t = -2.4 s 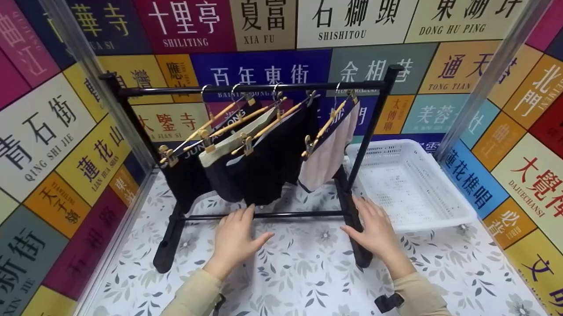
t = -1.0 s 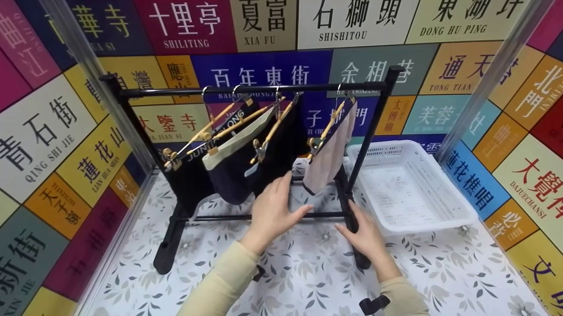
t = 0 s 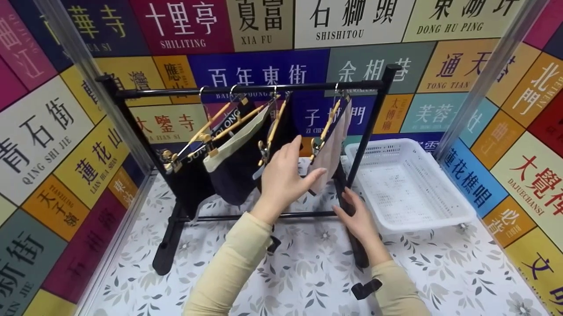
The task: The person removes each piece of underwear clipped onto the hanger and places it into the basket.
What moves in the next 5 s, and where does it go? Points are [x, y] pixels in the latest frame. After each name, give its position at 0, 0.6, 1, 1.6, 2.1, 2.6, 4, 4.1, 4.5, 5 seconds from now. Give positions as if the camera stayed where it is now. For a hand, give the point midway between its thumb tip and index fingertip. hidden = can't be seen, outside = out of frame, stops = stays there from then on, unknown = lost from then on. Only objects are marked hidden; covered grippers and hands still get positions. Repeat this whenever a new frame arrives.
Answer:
pink underwear with dark trim: [330, 153] [330, 153] [333, 147] [332, 150] [330, 152] [323, 150] [306, 195] [307, 197] [308, 202] [307, 210]
wooden clip hanger: [329, 124] [329, 124] [330, 121] [331, 120] [330, 120] [320, 115] [305, 160] [306, 163] [307, 172] [304, 181]
left hand: [318, 149] [326, 141] [326, 138] [311, 137] [304, 134] [291, 131] [267, 169] [268, 171] [268, 176] [265, 181]
right hand: [346, 193] [350, 179] [352, 171] [354, 162] [360, 155] [362, 141] [361, 142] [361, 143] [360, 148] [359, 162]

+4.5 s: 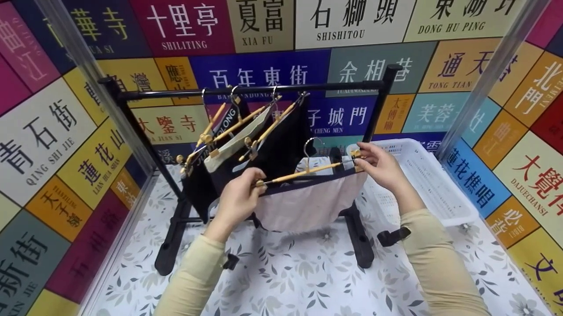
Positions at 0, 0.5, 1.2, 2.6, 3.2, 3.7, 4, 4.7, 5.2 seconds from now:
pink underwear with dark trim: [309, 203] [308, 211] [307, 219] [311, 231] [301, 236] stops
wooden clip hanger: [308, 172] [305, 182] [304, 190] [309, 201] stops
left hand: [269, 177] [266, 182] [265, 188] [273, 199] stops
right hand: [362, 149] [360, 163] [362, 177] [365, 188] [367, 185] [367, 186] [367, 185] [351, 187] [344, 191]

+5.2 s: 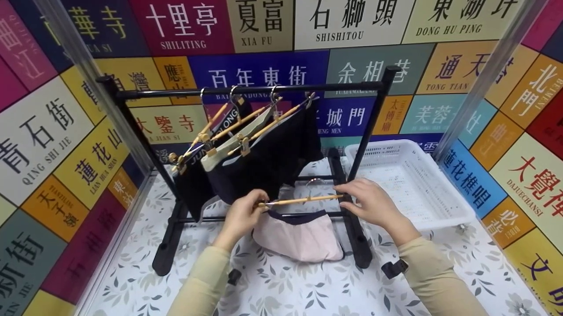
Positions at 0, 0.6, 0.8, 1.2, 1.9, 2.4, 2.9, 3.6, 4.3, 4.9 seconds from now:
left hand: [272, 199] [274, 201] [275, 200] [277, 196] [278, 200] [280, 198] [279, 195] [280, 200] [294, 198] [293, 200]

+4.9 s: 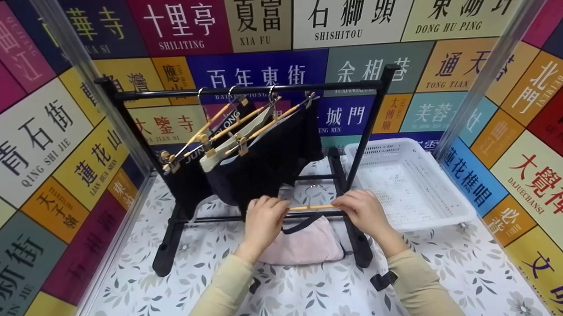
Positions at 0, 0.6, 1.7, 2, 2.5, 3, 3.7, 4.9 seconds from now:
pink underwear with dark trim: [299, 244] [299, 244] [299, 244] [299, 244] [299, 244] [299, 244] [286, 244] [287, 246]
wooden clip hanger: [309, 208] [304, 209] [277, 200] [273, 200] [265, 197] [260, 196] stops
left hand: [293, 200] [288, 203] [262, 200] [258, 199] [251, 198] [246, 196] stops
right hand: [340, 200] [336, 201] [322, 216] [314, 227] [307, 237] [304, 243] [306, 245] [312, 241]

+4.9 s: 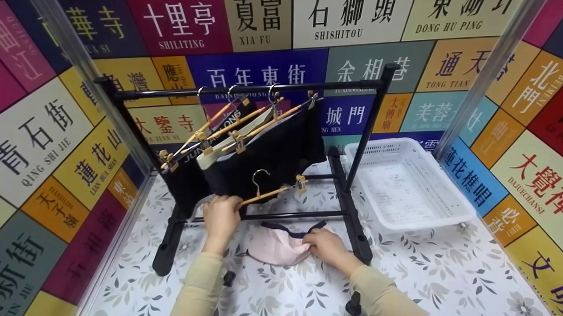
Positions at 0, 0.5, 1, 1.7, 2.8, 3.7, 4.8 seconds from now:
pink underwear with dark trim: [286, 245] [293, 238] [316, 223] [372, 184] [405, 179] [404, 190] [397, 207]
wooden clip hanger: [259, 197] [261, 198] [263, 201] [266, 206] [282, 218] [289, 226] [293, 221]
left hand: [245, 197] [248, 199] [249, 201] [253, 206] [270, 219] [277, 226] [281, 222]
right hand: [311, 241] [318, 228] [336, 209] [395, 174] [434, 171] [429, 179] [409, 187]

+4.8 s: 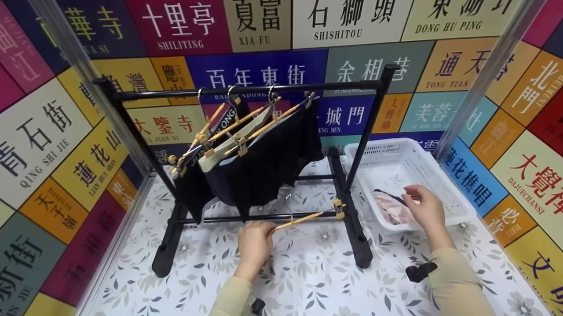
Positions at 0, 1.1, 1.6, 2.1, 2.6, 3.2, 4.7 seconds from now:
wooden clip hanger: [293, 222] [287, 190] [289, 174] [291, 160] [293, 144] [295, 123] [295, 123]
left hand: [281, 222] [273, 190] [274, 173] [276, 161] [276, 145] [274, 130] [277, 127]
right hand: [409, 188] [392, 197] [380, 202] [369, 212] [360, 216] [349, 218] [335, 209]

